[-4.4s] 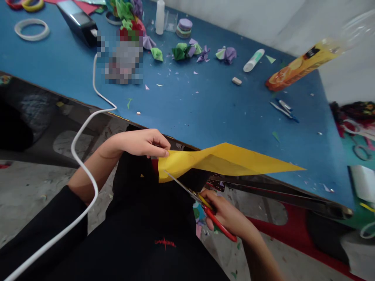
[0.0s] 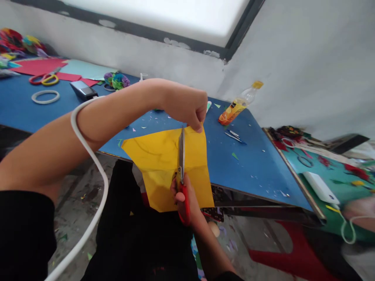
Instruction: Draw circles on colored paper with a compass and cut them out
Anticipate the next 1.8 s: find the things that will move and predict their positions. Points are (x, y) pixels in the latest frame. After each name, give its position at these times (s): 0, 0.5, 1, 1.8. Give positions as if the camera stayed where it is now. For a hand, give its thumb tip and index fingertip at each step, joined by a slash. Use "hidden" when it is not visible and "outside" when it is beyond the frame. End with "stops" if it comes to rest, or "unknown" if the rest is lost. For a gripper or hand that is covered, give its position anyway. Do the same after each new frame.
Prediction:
yellow paper sheet: (171, 168) (172, 167) (200, 135) (175, 134)
large scissors with red and yellow handles: (182, 181) (188, 191) (194, 200) (223, 202)
left hand: (201, 131)/(187, 131) (198, 130)/(188, 130) (170, 100)/(166, 105) (127, 214)/(133, 215)

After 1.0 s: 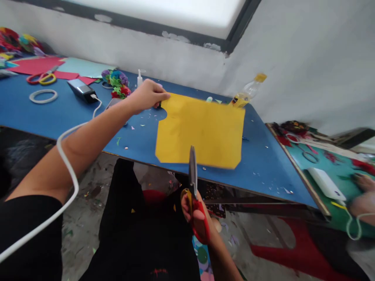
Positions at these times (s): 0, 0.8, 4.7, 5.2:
yellow paper sheet: (200, 132) (175, 131) (178, 131) (179, 132)
large scissors with red and yellow handles: (195, 198) (224, 200) hidden (189, 216)
left hand: (168, 96)/(165, 101) (129, 211)/(135, 212) (178, 162)/(187, 141) (173, 160)/(178, 145)
right hand: (197, 199)/(187, 201) (220, 202)/(210, 203) unknown

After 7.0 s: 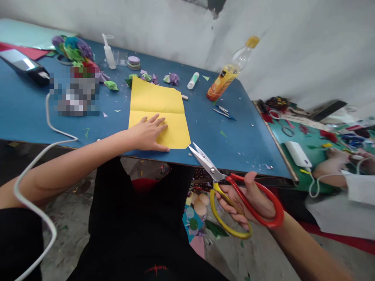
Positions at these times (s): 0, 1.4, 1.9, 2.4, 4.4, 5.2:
yellow paper sheet: (158, 113) (157, 113) (158, 137) (158, 136) (165, 142) (174, 148)
large scissors with red and yellow handles: (224, 181) (210, 192) (200, 207) (190, 222) hidden (179, 208)
left hand: (169, 149)/(167, 126) (166, 144)/(167, 149) (159, 196)/(161, 198) (166, 173)/(166, 185) (163, 182)/(162, 194) (144, 168)/(146, 176)
right hand: (248, 169)/(218, 201) (239, 191)/(195, 203) unknown

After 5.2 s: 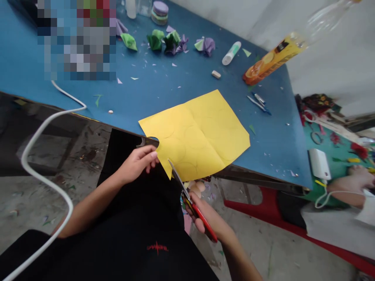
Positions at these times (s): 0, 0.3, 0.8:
right hand: (198, 221)/(187, 204) (197, 218)/(180, 197) (182, 211)/(178, 196)

